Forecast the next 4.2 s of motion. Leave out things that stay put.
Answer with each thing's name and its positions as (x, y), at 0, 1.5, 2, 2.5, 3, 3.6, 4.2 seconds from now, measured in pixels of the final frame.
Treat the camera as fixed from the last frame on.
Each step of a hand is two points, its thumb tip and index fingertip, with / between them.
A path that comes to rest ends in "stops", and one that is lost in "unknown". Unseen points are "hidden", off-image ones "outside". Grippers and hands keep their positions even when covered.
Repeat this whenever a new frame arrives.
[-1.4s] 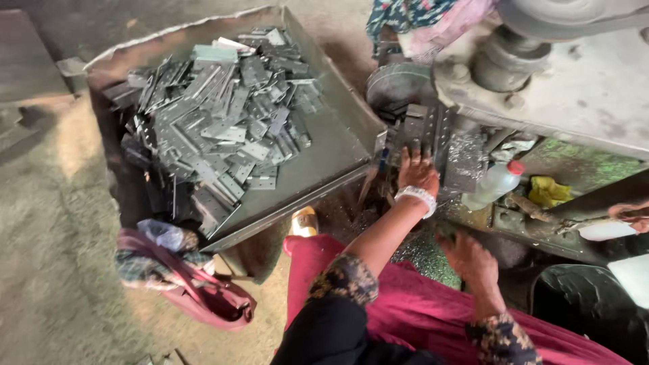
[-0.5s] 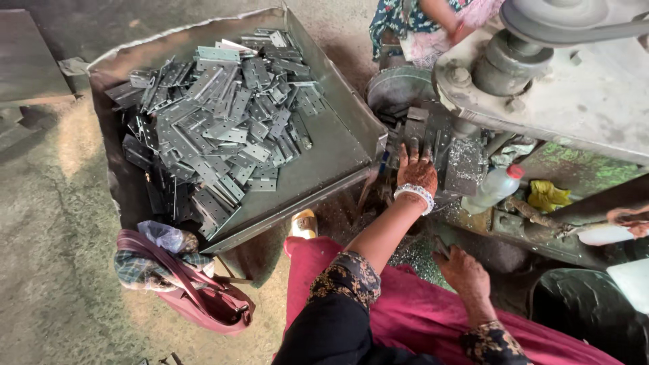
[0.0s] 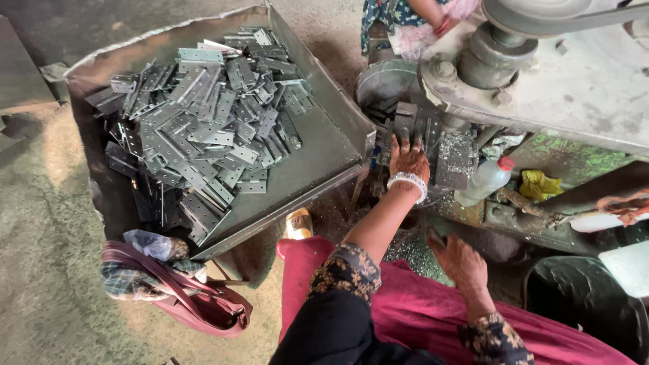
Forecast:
bent metal lever handle: (430, 231) (428, 229) (426, 236) (428, 250) (428, 245) (429, 233) (432, 247)
steel hinge: (426, 132) (425, 145) (424, 141) (426, 144) (425, 138) (427, 131) (427, 129)
left hand: (421, 163)/(420, 148) (427, 173)/(416, 160) (421, 174)/(417, 164) (420, 175)/(417, 160) (420, 171)/(418, 157) (419, 161)/(416, 158) (424, 154)/(424, 141)
right hand: (428, 247)/(447, 251) (430, 239)/(449, 238) (428, 247)/(444, 259) (422, 257)/(440, 261) (426, 254)/(443, 255) (427, 251)/(445, 255) (426, 250)/(448, 246)

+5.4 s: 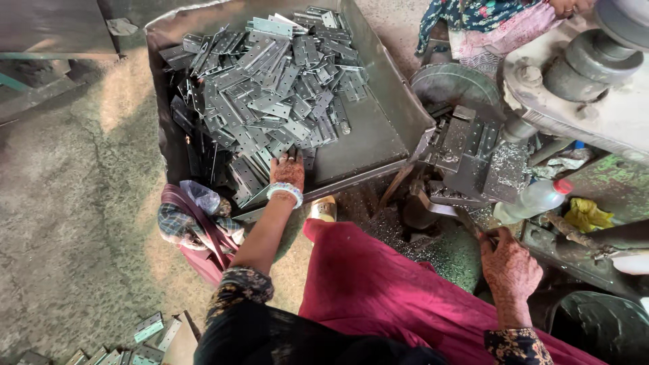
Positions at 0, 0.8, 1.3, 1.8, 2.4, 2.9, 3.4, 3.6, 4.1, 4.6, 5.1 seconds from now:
bent metal lever handle: (467, 218) (467, 220) (472, 230) (466, 242) (462, 253) (458, 253) (462, 246) (459, 254) (458, 255) (467, 236) (465, 243)
steel hinge: (302, 159) (343, 167) (465, 165) (480, 145) (481, 144) (478, 147) (480, 141) (482, 138) (482, 137) (465, 190) (476, 181)
left hand: (298, 162)/(299, 143) (332, 174)/(335, 170) (456, 175)/(464, 156) (470, 185)/(464, 180) (471, 181)/(469, 170) (463, 187)/(464, 175) (466, 175)/(469, 162) (469, 165)/(472, 151) (470, 168)/(471, 156) (460, 206)/(462, 195) (480, 198)/(469, 179)
right hand: (480, 236)/(492, 236) (480, 237)/(496, 237) (479, 244)/(495, 246) (459, 260)/(477, 261) (458, 261)/(473, 268) (457, 264)/(474, 273) (456, 262)/(474, 269) (455, 265)/(470, 270) (456, 264)/(468, 273) (469, 247)/(486, 253) (463, 256)/(483, 257)

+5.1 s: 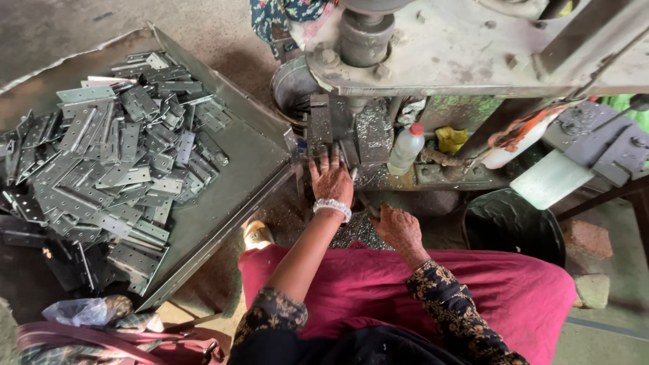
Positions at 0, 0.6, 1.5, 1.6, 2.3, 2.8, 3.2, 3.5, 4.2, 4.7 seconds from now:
bent metal lever handle: (367, 207) (372, 225) (371, 219) (370, 218) (358, 204) (359, 181) stops
steel hinge: (344, 154) (341, 141) (338, 121) (339, 121) (334, 131) hidden hidden hidden hidden hidden
steel hinge: hidden hidden hidden hidden hidden hidden hidden (241, 176) (276, 163) (276, 163)
left hand: (356, 165)/(342, 153) (348, 157)/(339, 144) (345, 143)/(341, 131) (342, 148)/(340, 135) (336, 149)/(332, 138) (272, 210)/(264, 195) (173, 230)/(119, 239) (249, 177)/(229, 169) (246, 188)/(215, 181) (235, 179)/(216, 176)
right hand: (370, 219)/(386, 212) (374, 230)/(377, 223) (372, 232)/(384, 228) (372, 232)/(383, 229) (363, 216)/(377, 206) (366, 181)/(383, 173) (369, 180)/(385, 175) (372, 180)/(388, 181) (368, 176)/(380, 177) (368, 182)/(379, 179)

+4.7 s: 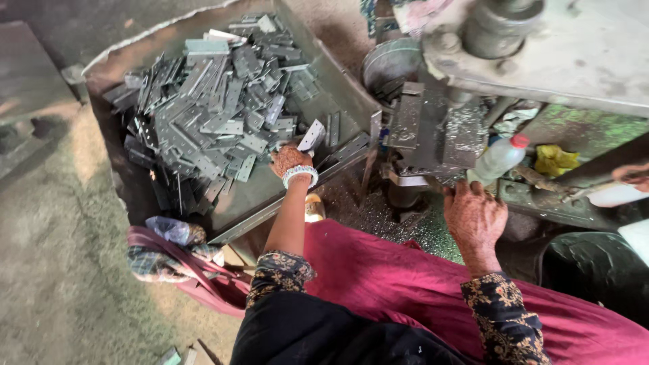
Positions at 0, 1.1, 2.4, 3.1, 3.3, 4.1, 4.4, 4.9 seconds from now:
bent metal lever handle: (436, 185) (442, 187) (439, 211) (436, 222) (437, 212) (442, 198) (439, 220) (437, 225)
steel hinge: (351, 148) (429, 132) (432, 119) (430, 105) (429, 108) (432, 152) (433, 133) (434, 127)
steel hinge: (311, 136) (298, 144) stops
left hand: (311, 153)/(294, 147) (416, 161)/(428, 144) (427, 145)/(425, 134) (430, 135)/(430, 123) (429, 137)/(426, 126) (438, 167)/(422, 158) (441, 155)/(427, 143) (434, 153)/(429, 140)
right hand: (448, 190)/(461, 189) (453, 191)/(468, 191) (437, 230)/(455, 236) (435, 238)/(449, 238) (437, 226)/(453, 229) (441, 205)/(464, 196) (435, 233)/(454, 236) (439, 234)/(453, 238)

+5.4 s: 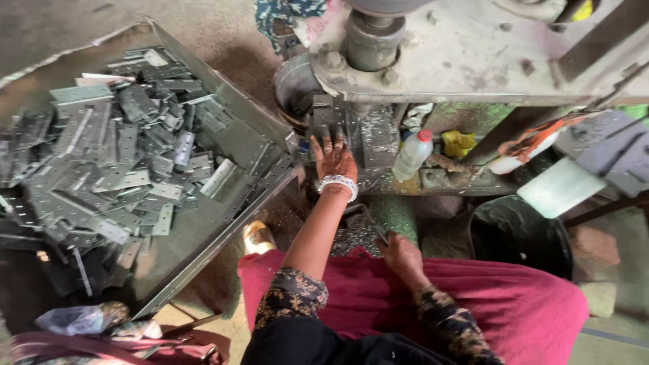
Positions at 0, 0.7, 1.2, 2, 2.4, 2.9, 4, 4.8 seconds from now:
bent metal lever handle: (373, 224) (381, 215) (353, 199) (370, 203) (377, 205) (379, 228) stops
steel hinge: (239, 201) (239, 201) (259, 184) (346, 173) (349, 145) (350, 143) (346, 125) (347, 121)
left hand: (346, 156)/(344, 139) (319, 169)/(316, 154) (255, 187)/(253, 177) (335, 178)/(338, 165) (361, 177)/(352, 163) (352, 169)/(349, 164) (348, 154)/(347, 142) (349, 149)/(346, 135)
right hand: (376, 236)/(392, 237) (385, 224)/(401, 223) (356, 205)/(357, 195) (362, 190)/(372, 168) (387, 213)/(395, 206) (375, 232)/(393, 229) (378, 234)/(395, 235) (376, 238)/(388, 236)

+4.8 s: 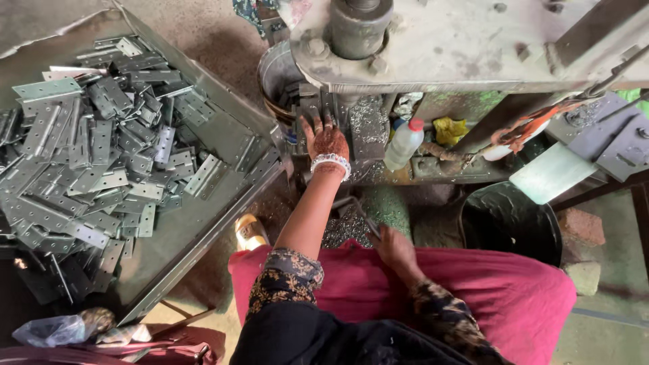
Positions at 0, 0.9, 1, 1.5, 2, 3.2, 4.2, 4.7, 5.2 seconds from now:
bent metal lever handle: (366, 218) (364, 201) (363, 199) (365, 215) (366, 212) (364, 199) (366, 201) (367, 203) (370, 211)
steel hinge: (333, 112) (334, 117) (339, 141) (337, 135) (335, 120) (336, 112) (336, 112) hidden hidden
steel hinge: (263, 165) (263, 165) (263, 165) (263, 165) (263, 165) (268, 161) (346, 165) (339, 123) (338, 120)
left hand: (336, 140)/(333, 125) (350, 152)/(349, 148) (346, 168)/(335, 168) (342, 158)/(335, 138) (338, 157)/(336, 141) (271, 171)/(259, 155) (343, 171)/(336, 161) (351, 158)/(336, 152) (345, 151)/(338, 143)
right hand: (366, 230)/(379, 228) (378, 215)/(380, 198) (378, 209)/(381, 205) (374, 230)/(383, 225) (371, 226)/(385, 224) (368, 211)/(383, 206) (366, 191)/(373, 183) (375, 219)/(387, 212) (369, 226)/(385, 225)

